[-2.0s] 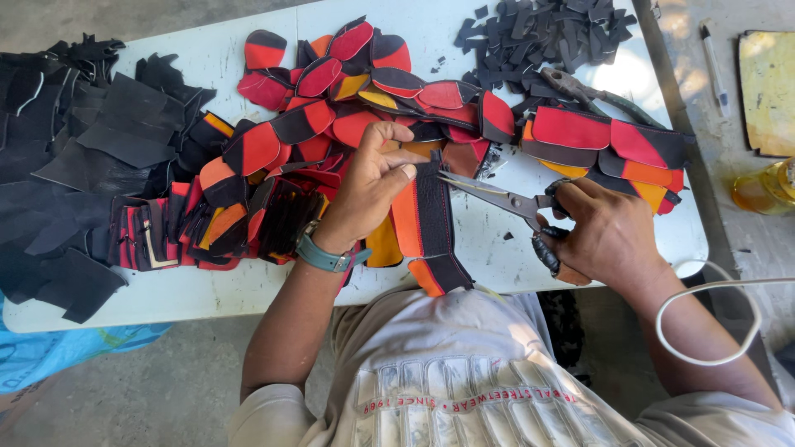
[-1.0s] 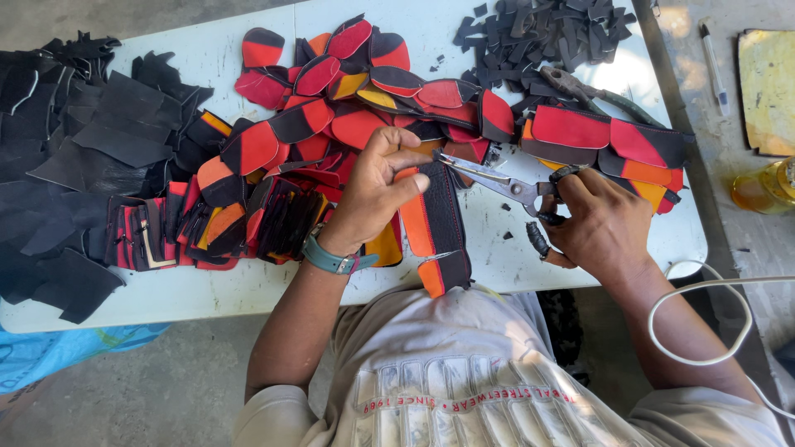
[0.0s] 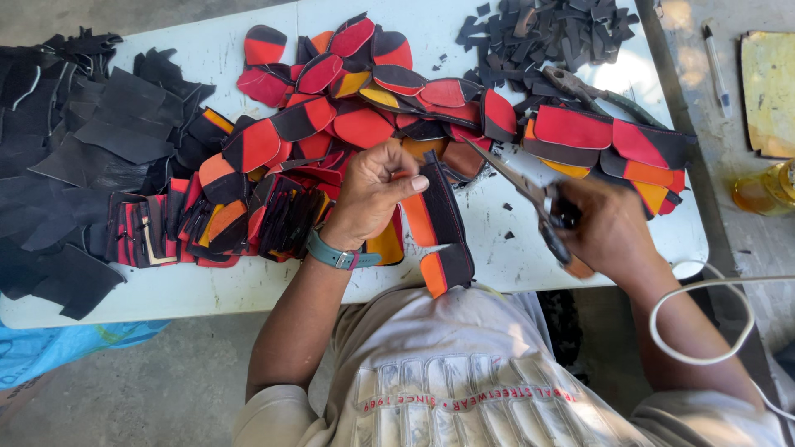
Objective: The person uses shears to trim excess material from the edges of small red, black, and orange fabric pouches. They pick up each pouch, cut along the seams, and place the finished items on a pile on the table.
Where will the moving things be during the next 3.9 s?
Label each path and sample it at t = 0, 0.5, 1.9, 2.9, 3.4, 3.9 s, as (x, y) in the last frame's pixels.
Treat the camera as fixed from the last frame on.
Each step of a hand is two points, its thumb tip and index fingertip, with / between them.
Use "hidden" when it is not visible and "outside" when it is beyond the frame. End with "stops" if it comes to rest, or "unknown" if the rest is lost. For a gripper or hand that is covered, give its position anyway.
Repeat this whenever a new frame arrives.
large metal shears: (539, 202) (500, 229) (501, 223) (533, 233) (693, 169) (585, 190)
orange and black pouch panel: (436, 226) (445, 205) (450, 208) (444, 211) (581, 138) (573, 150)
left hand: (424, 184)/(411, 169) (408, 178)/(399, 162) (419, 189)/(416, 184) (415, 191)/(404, 184) (527, 99)/(506, 70) (411, 155)/(423, 132)
right hand: (543, 216)/(558, 210) (504, 263)/(515, 258) (506, 239)/(519, 219) (516, 246)/(540, 243) (632, 189)/(651, 210) (554, 209)/(570, 217)

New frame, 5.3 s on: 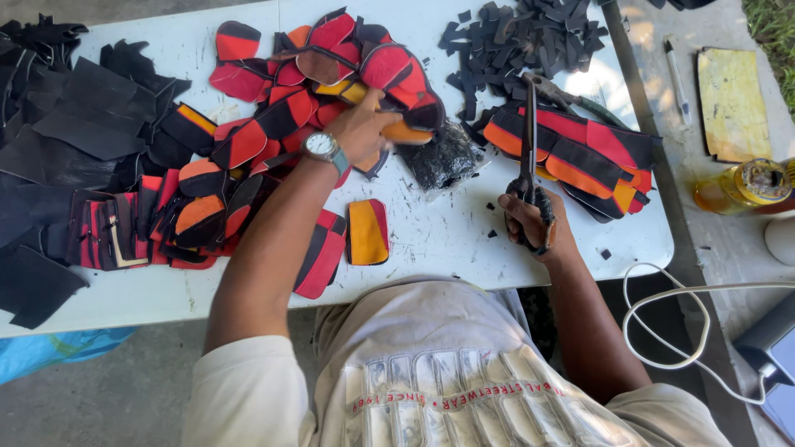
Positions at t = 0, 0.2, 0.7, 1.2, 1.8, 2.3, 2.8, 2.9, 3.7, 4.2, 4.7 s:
large metal shears: (528, 174) (531, 172) (525, 175) (523, 172) (524, 172) (526, 166) (525, 174) (522, 175) (559, 187) (591, 187) (551, 159)
orange and black pouch panel: (554, 150) (554, 150) (554, 150) (554, 150) (554, 150) (554, 150) (554, 150) (554, 150) (554, 150) (567, 165) (466, 171)
yellow pouch with red corner: (368, 232) (368, 232) (379, 233) (327, 253) (327, 253) (327, 253) (327, 253) (331, 263) (340, 199) (343, 215) (343, 215)
crimson and black pouch: (320, 255) (320, 255) (320, 255) (320, 255) (320, 255) (320, 255) (320, 255) (302, 288) hidden hidden hidden
chain of red, orange and black pouches: (240, 144) (240, 144) (240, 144) (234, 145) (254, 109) (320, 46) (313, 90) stops
left hand: (386, 146)/(400, 117) (380, 131)/(388, 112) (390, 225)/(385, 198) (272, 201)/(243, 160) (226, 103)/(234, 93) (371, 72)/(363, 63) (333, 232)/(364, 172) (317, 274)/(365, 217) (438, 213)/(442, 177) (551, 154)/(557, 134) (465, 188)/(477, 183)
right hand: (503, 197)/(510, 202) (504, 195)/(509, 202) (499, 195)/(504, 202) (497, 195)/(501, 200) (497, 197)/(501, 205) (499, 194)/(502, 202) (496, 197)/(501, 204) (496, 196)/(500, 203) (524, 199)/(526, 212) (552, 196)/(544, 208) (497, 189)/(499, 183)

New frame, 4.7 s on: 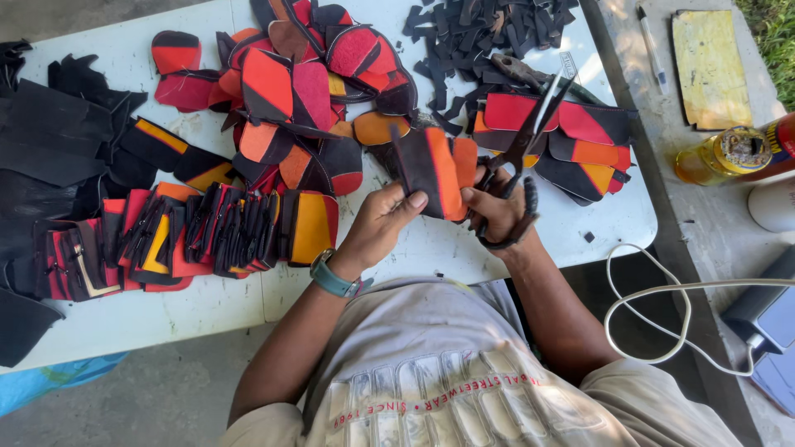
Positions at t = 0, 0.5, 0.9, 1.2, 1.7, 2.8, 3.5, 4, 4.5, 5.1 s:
large metal shears: (517, 153) (476, 143) (474, 144) (469, 156) (460, 161) (459, 173) (463, 162) (465, 165) (464, 169) (491, 222)
orange and black pouch panel: (432, 171) (416, 167) (409, 170) (410, 172) (416, 174) (419, 189) (423, 180) (424, 181) (423, 189) (428, 216)
left hand: (426, 195)/(441, 186) (411, 182)/(413, 176) (407, 180)/(411, 171) (411, 196)/(411, 179) (410, 202)/(395, 166) (407, 192)/(410, 188) (402, 199)/(412, 200) (408, 202)/(402, 210) (408, 170)/(407, 173) (441, 194)/(451, 165)
right hand: (464, 189)/(467, 181) (437, 184)/(439, 176) (432, 182)/(443, 179) (429, 185)/(445, 183) (416, 205)/(430, 190) (415, 221)/(427, 194) (421, 213)/(430, 192) (420, 214)/(433, 194) (421, 223)/(431, 203) (478, 244)/(497, 239)

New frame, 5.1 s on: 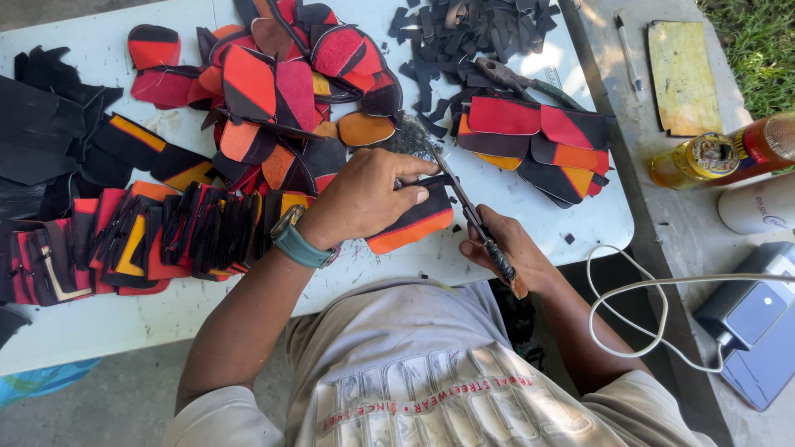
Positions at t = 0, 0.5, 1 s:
large metal shears: (476, 223) (497, 217) (489, 188)
orange and black pouch panel: (412, 217) (413, 208) (395, 251)
left hand: (426, 195)/(436, 166) (413, 206)/(405, 195) (400, 245)/(403, 224)
right hand: (463, 245)/(482, 240) (483, 230)/(500, 226) (484, 194)/(492, 182)

